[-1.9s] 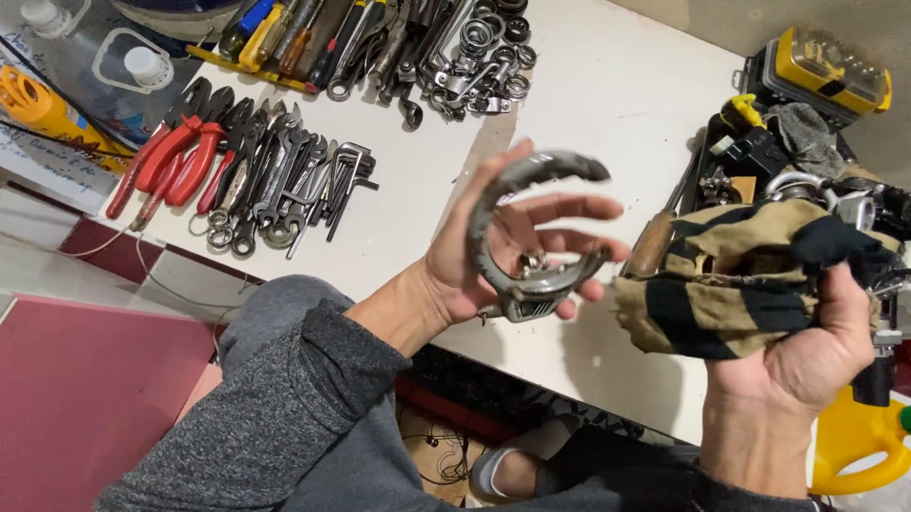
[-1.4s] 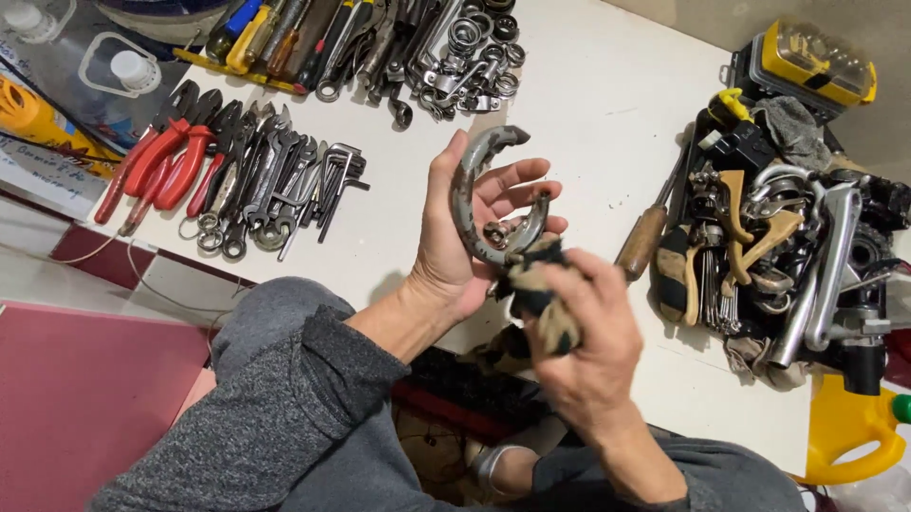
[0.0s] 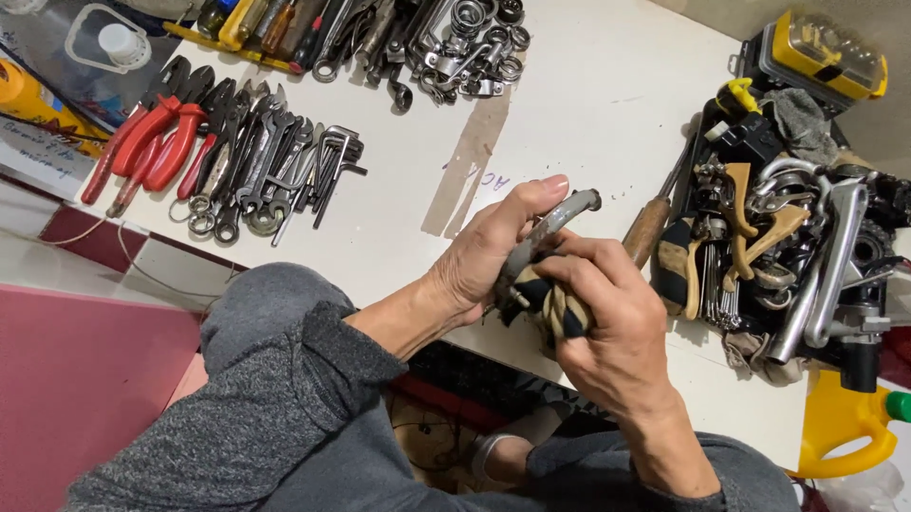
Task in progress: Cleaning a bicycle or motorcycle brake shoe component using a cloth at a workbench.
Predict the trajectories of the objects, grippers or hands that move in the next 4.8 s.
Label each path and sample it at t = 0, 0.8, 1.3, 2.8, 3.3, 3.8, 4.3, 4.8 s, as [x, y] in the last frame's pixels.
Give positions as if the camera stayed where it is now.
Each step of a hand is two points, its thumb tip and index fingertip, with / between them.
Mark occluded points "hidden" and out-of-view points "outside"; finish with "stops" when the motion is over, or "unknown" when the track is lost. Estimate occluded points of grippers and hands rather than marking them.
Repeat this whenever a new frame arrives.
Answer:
gray horseshoe-shaped metal ring lock: [527, 250] [528, 252] [522, 255] [523, 292] [533, 302] [547, 295] [537, 305] [532, 317]
black and tan striped cloth: [552, 302] [554, 283] [550, 290] [612, 278] [635, 280] [654, 281] [625, 280] [605, 270]
left hand: [555, 183]/[571, 211] [564, 189]/[569, 236] [556, 190]/[572, 228] [562, 207]/[575, 248] [579, 208]/[604, 246] [567, 198]/[576, 223] [565, 192]/[572, 245] [574, 199]/[572, 256]
right hand: [569, 306]/[538, 268] [572, 295]/[556, 266] [566, 295]/[549, 272] [601, 253]/[625, 217] [593, 261]/[631, 221] [696, 228]/[689, 209] [599, 264]/[628, 217] [603, 268]/[618, 207]

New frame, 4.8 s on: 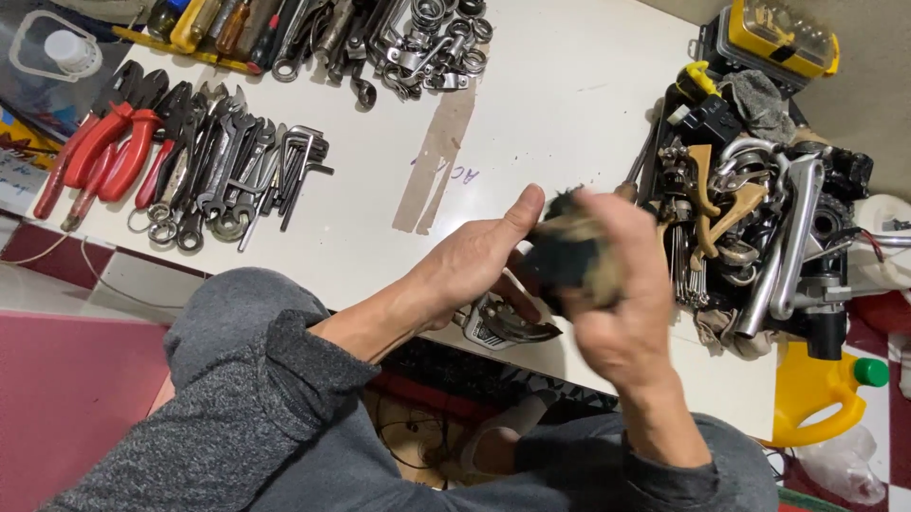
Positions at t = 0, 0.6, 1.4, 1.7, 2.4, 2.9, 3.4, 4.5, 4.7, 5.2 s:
gray horseshoe-shaped metal ring lock: [504, 307] [504, 294] [499, 273] [486, 260] [478, 251] [468, 236] [464, 236] [473, 243] stops
black and tan striped cloth: [572, 256] [625, 242] [659, 243] [551, 290] [548, 278] [527, 265] [517, 262] [529, 277] [570, 254] [529, 274]
left hand: [536, 186]/[543, 244] [519, 170]/[525, 232] [490, 152]/[506, 171] [463, 134]/[484, 148] [460, 145]/[519, 194] [420, 132]/[448, 141] [412, 129]/[465, 166] [422, 139]/[477, 180] [435, 147]/[486, 190] [433, 139]/[473, 177]
right hand: [570, 254]/[582, 193] [639, 224]/[635, 192] [674, 243]/[662, 194] [555, 296]/[564, 241] [544, 288]/[561, 232] [526, 296]/[541, 251] [520, 284]/[521, 248] [520, 269]/[521, 244] [571, 239]/[584, 215] [526, 274]/[522, 252]

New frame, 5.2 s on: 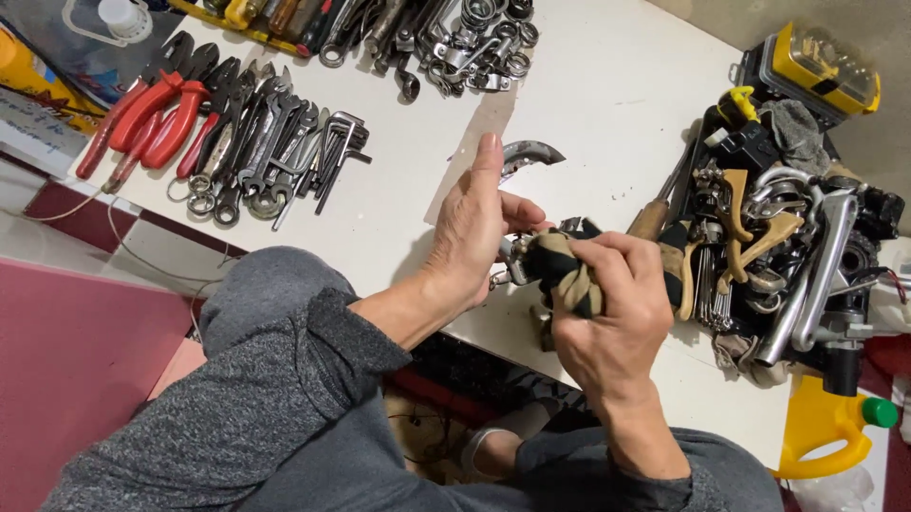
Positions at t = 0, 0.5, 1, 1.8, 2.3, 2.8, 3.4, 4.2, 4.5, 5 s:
gray horseshoe-shaped metal ring lock: [515, 242] [513, 236] [525, 233] [551, 238] [562, 255] [553, 225] [555, 235] [566, 252] [563, 255] [561, 264]
black and tan striped cloth: [564, 276] [537, 277] [525, 289] [600, 290] [653, 287] [677, 280] [614, 278] [622, 272] [616, 262] [619, 259]
left hand: [487, 134]/[515, 175] [481, 131]/[511, 172] [492, 146]/[507, 174] [525, 142]/[546, 171] [557, 175]/[546, 210] [535, 163]/[531, 187] [553, 172]/[544, 198] [584, 223]/[555, 218] [568, 246]/[549, 227] [560, 262]/[543, 236]
right hand: [559, 276]/[560, 254] [535, 314]/[534, 272] [518, 316]/[526, 270] [592, 263]/[608, 238] [615, 260]/[639, 238] [671, 231]/[673, 231] [586, 256]/[613, 235] [594, 254]/[600, 237] [607, 252]/[613, 238] [613, 247]/[614, 243]

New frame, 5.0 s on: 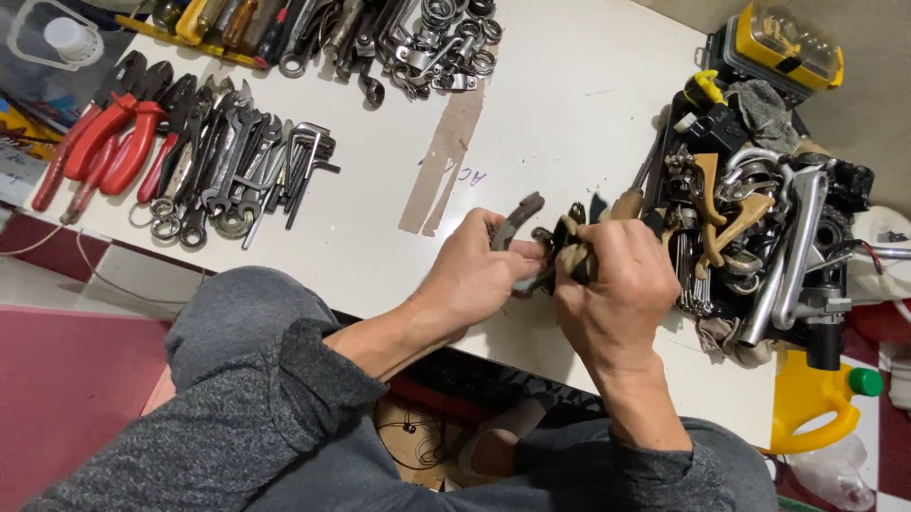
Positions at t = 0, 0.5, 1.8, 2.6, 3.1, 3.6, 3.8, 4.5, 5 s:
gray horseshoe-shaped metal ring lock: [532, 265] [516, 236] [543, 258] [552, 271] [555, 267] [532, 259] [531, 261] [527, 259] [535, 268]
black and tan striped cloth: [578, 259] [580, 307] [573, 341] stops
left hand: [530, 262]/[513, 237] [503, 226]/[483, 203] [527, 258]/[509, 228] [546, 276]/[529, 232] [566, 254]/[537, 210] [503, 167]/[519, 159] [499, 173]/[519, 169] [489, 155]/[561, 207] [506, 176]/[567, 232]
right hand: [583, 243]/[582, 240] [576, 284]/[610, 233] [567, 297]/[615, 215] [595, 258]/[611, 235] [598, 256]/[613, 224] [569, 258]/[571, 247] [568, 258]/[568, 249] [564, 254]/[581, 230] [584, 244]/[587, 226]

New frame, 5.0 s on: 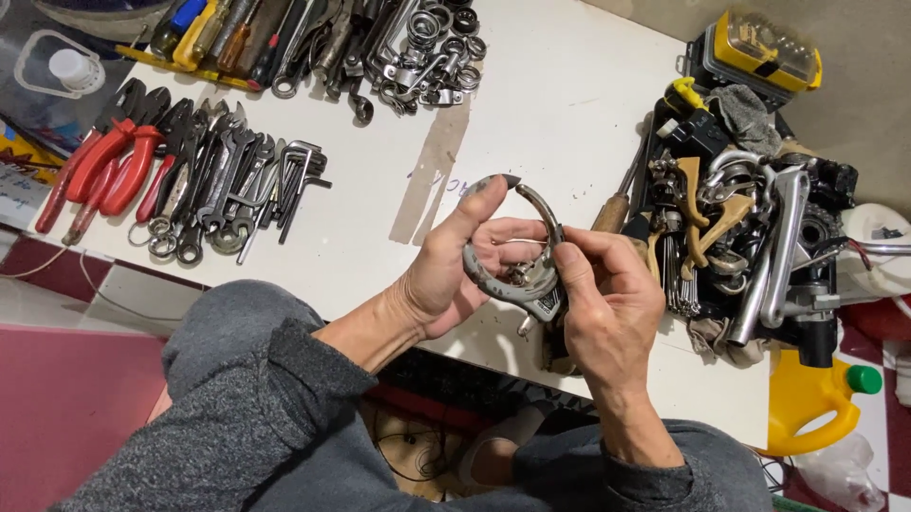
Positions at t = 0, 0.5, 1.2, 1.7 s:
gray horseshoe-shaped metal ring lock: [518, 270] [517, 267] [514, 268] [490, 227]
black and tan striped cloth: [555, 341] [555, 341] [555, 341] [565, 301]
left hand: [485, 182]/[550, 235] [498, 231]/[538, 232] [502, 221]/[558, 236] [405, 143]/[492, 152]
right hand: [564, 246]/[567, 228] [569, 248]/[580, 216] [572, 241]/[585, 220] [543, 295]/[572, 256]

